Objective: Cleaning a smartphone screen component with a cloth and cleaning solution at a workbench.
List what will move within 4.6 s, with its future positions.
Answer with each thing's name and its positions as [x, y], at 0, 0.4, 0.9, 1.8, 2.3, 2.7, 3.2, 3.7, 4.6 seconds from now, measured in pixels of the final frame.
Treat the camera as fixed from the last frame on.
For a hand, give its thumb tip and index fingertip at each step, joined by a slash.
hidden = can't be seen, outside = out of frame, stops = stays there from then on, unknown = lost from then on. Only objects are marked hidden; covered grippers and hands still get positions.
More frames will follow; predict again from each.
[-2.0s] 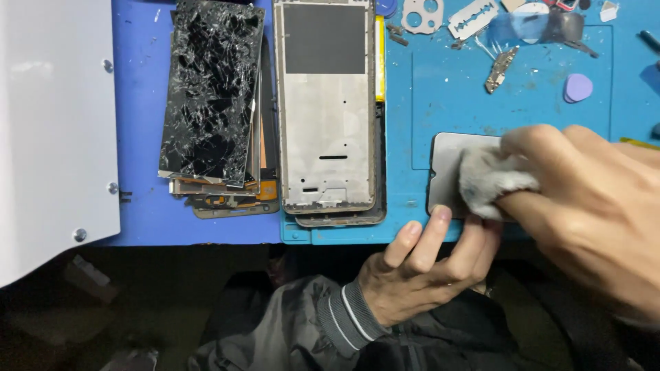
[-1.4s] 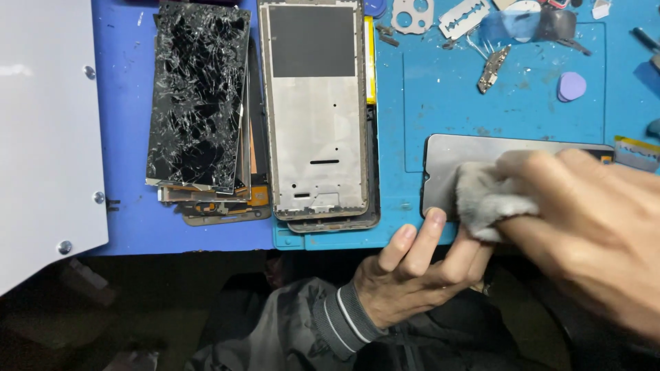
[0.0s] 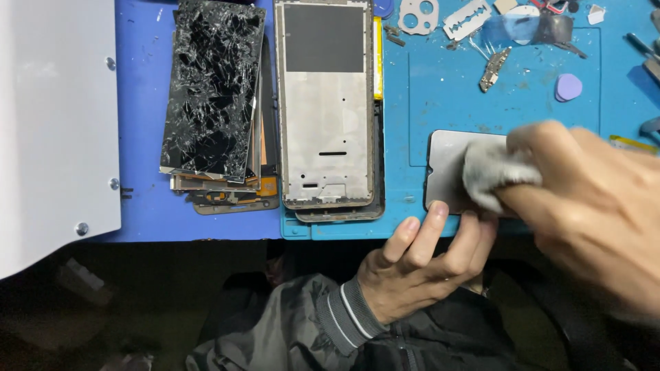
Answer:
grey-white cleaning cloth: [495, 173] [496, 198] [515, 178] [521, 190] [509, 183] [483, 186] [499, 175] [485, 163] [473, 160]
right hand: [520, 201]/[506, 187] [536, 211]/[506, 194] [537, 208]/[511, 191] [544, 219]/[511, 198] [550, 205]/[504, 183] [555, 206]/[488, 178] [556, 192]/[502, 179] [528, 188]/[481, 169] [525, 181]/[486, 176]

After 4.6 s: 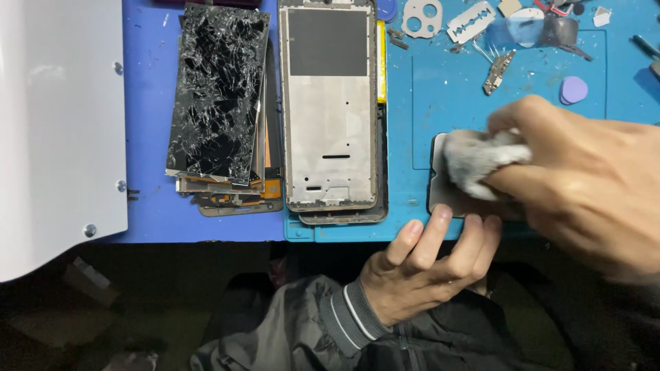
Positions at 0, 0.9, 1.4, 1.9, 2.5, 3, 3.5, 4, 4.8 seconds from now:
grey-white cleaning cloth: [478, 161] [486, 164] [476, 170] [483, 155] [457, 167] [469, 176] [495, 175] [512, 158] [521, 187]
left hand: [476, 234]/[496, 220] [473, 234]/[496, 218] [474, 233]/[495, 220] [477, 231]/[503, 216] [483, 206]/[496, 208] [475, 230]/[495, 217] [471, 223]/[496, 209] [466, 224]/[494, 211] [466, 228]/[492, 216]
right hand: [531, 182]/[491, 176] [536, 196]/[501, 186] [523, 194]/[497, 182] [521, 203]/[516, 185] [493, 183]/[498, 174] [500, 194]/[506, 184] [545, 182]/[531, 182] [555, 194]/[529, 185] [566, 213]/[525, 194]

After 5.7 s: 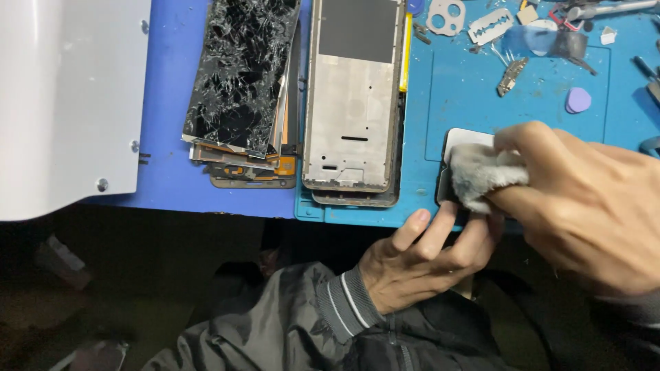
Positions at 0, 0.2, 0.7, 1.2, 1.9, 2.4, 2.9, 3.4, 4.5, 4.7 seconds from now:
grey-white cleaning cloth: [483, 174] [499, 191] [493, 176] [494, 176] [499, 184] [520, 188] [528, 196] [524, 198] [520, 195] [503, 190]
right hand: [537, 206]/[510, 192] [542, 209]/[512, 195] [528, 211]/[508, 194] [533, 220]/[515, 205] [541, 222]/[518, 208] [572, 226]/[523, 198] [568, 223]/[525, 197] [561, 221]/[522, 201] [562, 227]/[514, 195] [550, 228]/[512, 200]

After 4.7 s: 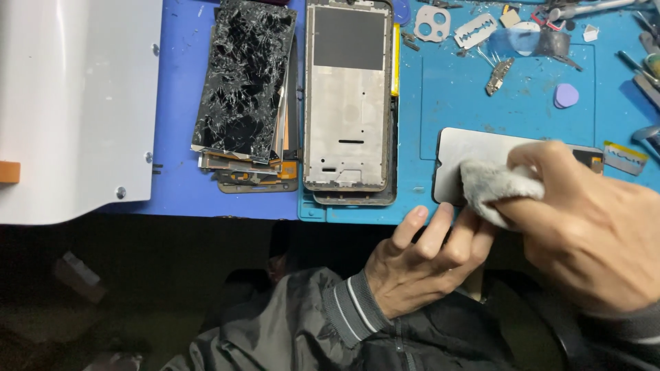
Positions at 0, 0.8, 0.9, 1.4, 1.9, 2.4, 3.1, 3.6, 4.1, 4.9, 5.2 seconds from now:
grey-white cleaning cloth: [495, 189] [510, 214] [492, 188] [486, 174] [482, 172] [476, 167] [461, 171] [463, 199] [442, 203] [656, 215] [556, 191]
left hand: [468, 224]/[490, 212] [469, 230]/[490, 215] [466, 227]/[488, 215] [463, 227]/[486, 219] [464, 231]/[482, 223] [464, 226]/[487, 215] [466, 235]/[488, 223] [466, 236]/[487, 223] [478, 209]/[482, 217] [495, 247]/[522, 235] [492, 241]/[522, 220]
right hand: [543, 223]/[504, 197] [551, 245]/[505, 209] [541, 226]/[498, 198] [530, 225]/[504, 207] [524, 222]/[504, 211] [505, 198]/[498, 191] [489, 182]/[496, 189] [497, 214]/[487, 205] [471, 219]/[485, 218] [634, 235]/[628, 213] [595, 230]/[556, 191]

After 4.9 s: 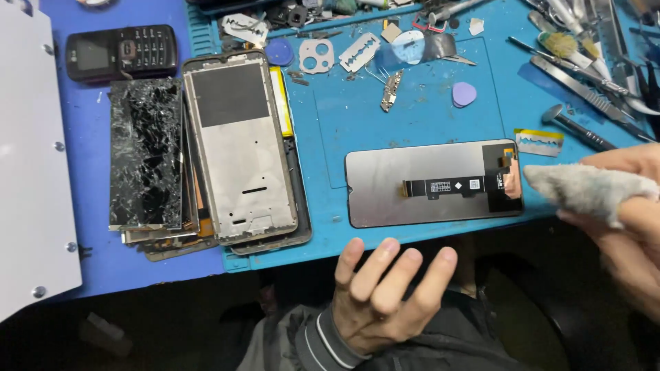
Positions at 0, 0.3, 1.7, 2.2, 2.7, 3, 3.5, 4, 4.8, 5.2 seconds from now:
grey-white cleaning cloth: [588, 192] [484, 190] [489, 196] [480, 195] [475, 194] [465, 191] [481, 190] [405, 192] [458, 192] [470, 194]
left hand: [437, 258]/[449, 249] [434, 253]/[448, 232] [432, 239]/[448, 238] [435, 240]/[445, 237] [434, 239]/[444, 237] [440, 246]/[447, 236] [442, 244]/[447, 237] [445, 252]/[449, 240] [438, 243]/[446, 237] [440, 243]/[449, 241]
right hand: [573, 215]/[562, 195] [528, 223]/[483, 191] [535, 230]/[472, 201] [523, 230]/[468, 199] [502, 220]/[458, 191] [489, 216]/[460, 192] [519, 215]/[468, 193] [462, 204]/[410, 182] [495, 212]/[460, 191] [490, 212]/[465, 192]

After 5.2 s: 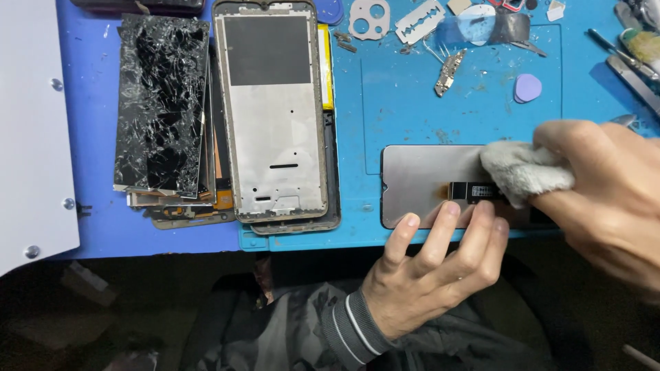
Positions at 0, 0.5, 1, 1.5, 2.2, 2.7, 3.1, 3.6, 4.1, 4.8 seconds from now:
grey-white cleaning cloth: [523, 171] [517, 170] [509, 169] [496, 167] [457, 168] [416, 159] [459, 163] [576, 162] [577, 169] [581, 186]
left hand: [477, 220]/[497, 219] [481, 224]/[497, 220] [480, 224]/[498, 220] [481, 227]/[499, 219] [480, 232]/[498, 221] [482, 236]/[499, 226] [479, 228]/[502, 225] [475, 225]/[502, 219] [481, 230]/[513, 225] [484, 231]/[518, 221]
right hand: [542, 193]/[518, 168] [532, 198]/[509, 168] [531, 192]/[516, 171] [533, 206]/[504, 176] [521, 191]/[473, 165] [480, 167]/[429, 149] [501, 170]/[440, 150] [593, 188]/[580, 179] unknown

